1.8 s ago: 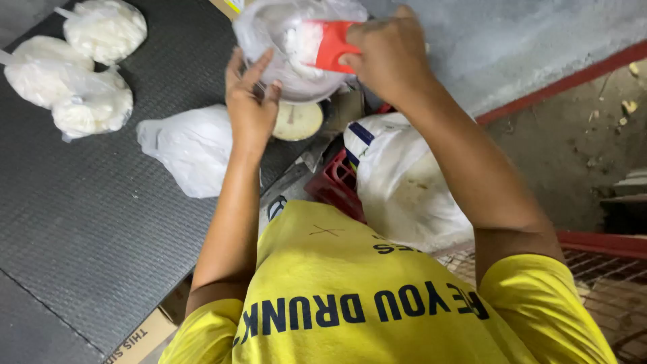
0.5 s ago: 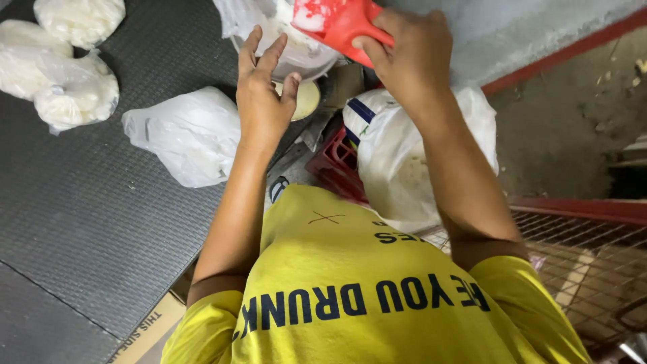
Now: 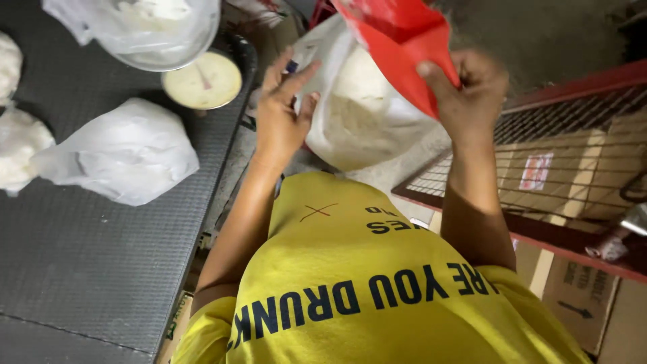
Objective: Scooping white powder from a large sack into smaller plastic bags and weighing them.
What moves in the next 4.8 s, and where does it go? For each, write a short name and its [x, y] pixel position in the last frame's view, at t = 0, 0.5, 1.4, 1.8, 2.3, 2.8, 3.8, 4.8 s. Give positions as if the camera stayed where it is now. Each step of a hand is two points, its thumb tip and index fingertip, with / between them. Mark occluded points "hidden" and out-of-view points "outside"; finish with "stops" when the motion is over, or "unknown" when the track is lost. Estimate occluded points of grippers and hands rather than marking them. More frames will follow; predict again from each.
red plastic scoop: [402, 45] [375, 97] [365, 59] [364, 59] [369, 90] [350, 90] [357, 102] outside
left hand: [314, 97]/[316, 64] [329, 120]/[322, 77] [333, 126]/[326, 90] [333, 127]/[327, 89] [330, 126]/[322, 85] [331, 126]/[322, 87] [327, 126]/[322, 88] [164, 69]/[166, 58]
right hand: [426, 65]/[435, 72] [381, 108]/[381, 111] [364, 68]/[374, 68] [364, 69]/[373, 67] [375, 103]/[386, 102] [354, 103]/[363, 105] [374, 118]/[378, 111] outside

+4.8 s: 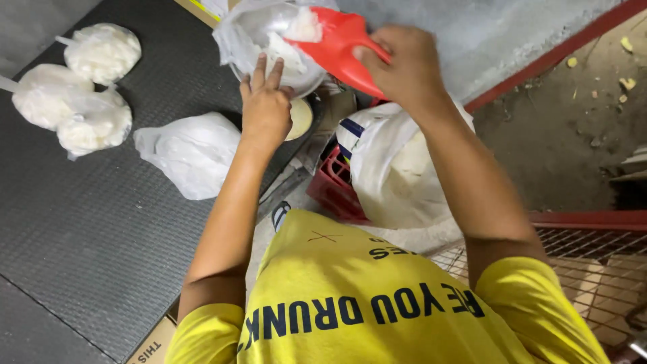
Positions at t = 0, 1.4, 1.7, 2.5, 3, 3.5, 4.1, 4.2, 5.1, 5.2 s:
red plastic scoop: [337, 45] hidden [468, 125] [414, 146] [408, 145] [405, 135] [402, 136] [408, 139] [401, 163] [401, 160]
left hand: [287, 103]/[292, 96] [301, 103]/[307, 78] [370, 135]/[388, 114] [387, 158]/[410, 139] [387, 159]/[411, 138] [385, 155]/[407, 133] [386, 153]/[410, 129] [385, 155]/[410, 130] stops

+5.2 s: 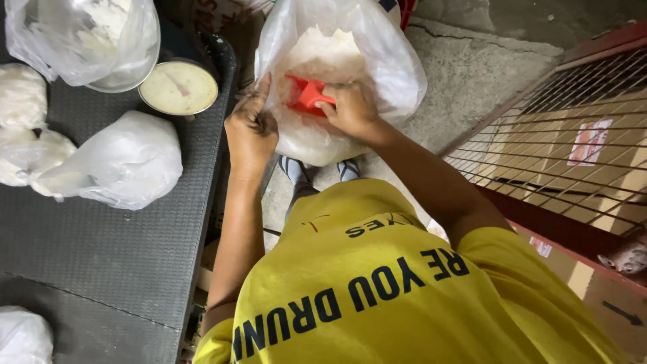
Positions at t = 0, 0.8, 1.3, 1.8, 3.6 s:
red plastic scoop: [308, 95] [313, 93] [320, 100] [343, 95] [89, 35]
left hand: [264, 116]/[267, 75] [264, 120]/[266, 78] [260, 115]/[259, 76] [285, 107]/[290, 74] [102, 109]/[37, 87]
right hand: [319, 107]/[327, 100] [323, 104]/[330, 97] [340, 113]/[346, 106] [353, 114]/[358, 105] [107, 32]/[108, 9]

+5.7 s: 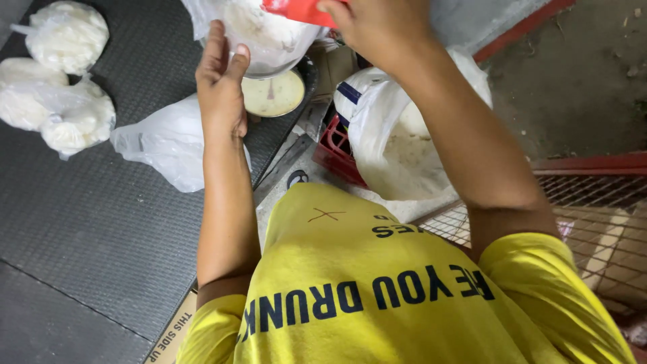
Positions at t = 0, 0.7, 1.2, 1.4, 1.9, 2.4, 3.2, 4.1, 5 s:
red plastic scoop: hidden [487, 116] [409, 130] [404, 128] [400, 119] [400, 117] [395, 115] [395, 107] [434, 113]
left hand: [244, 48]/[222, 21] [398, 125]/[378, 71] [364, 150]/[351, 108] [362, 148]/[353, 108] [368, 144]/[362, 103] [366, 147]/[359, 107] [365, 147]/[360, 106] [361, 152]/[356, 116] [361, 120]/[350, 98]

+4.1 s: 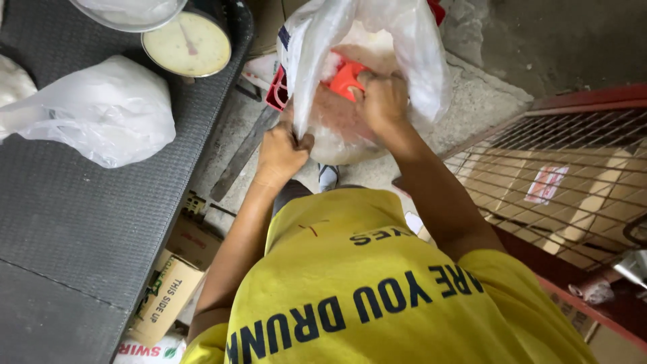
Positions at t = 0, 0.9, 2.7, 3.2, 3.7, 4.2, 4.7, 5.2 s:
red plastic scoop: [345, 77] [376, 86] outside outside outside [384, 35] [373, 85] [337, 83]
left hand: [306, 139]/[295, 98] [293, 106]/[278, 82] [97, 44]/[67, 19] [95, 41]/[70, 16] [97, 38]/[62, 12] [194, 53]/[126, 32] [288, 114]/[302, 70] [294, 112]/[303, 67]
right hand: [353, 92]/[363, 87] [407, 110]/[414, 107] outside unknown

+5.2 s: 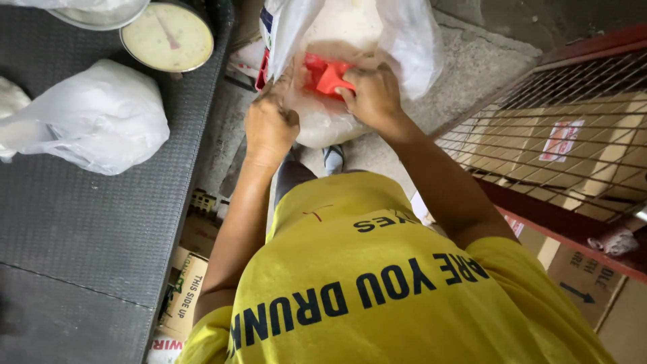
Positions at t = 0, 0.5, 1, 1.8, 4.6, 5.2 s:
red plastic scoop: [328, 77] [327, 74] [346, 66] [324, 61] outside outside
left hand: [286, 112]/[290, 65] [285, 112]/[289, 62] [284, 113]/[287, 62] [283, 114]/[285, 63] [77, 33]/[56, 18] [110, 54]/[89, 40]
right hand: [338, 91]/[343, 79] [338, 85]/[344, 75] [356, 80]/[362, 70] [334, 71]/[341, 63] outside outside

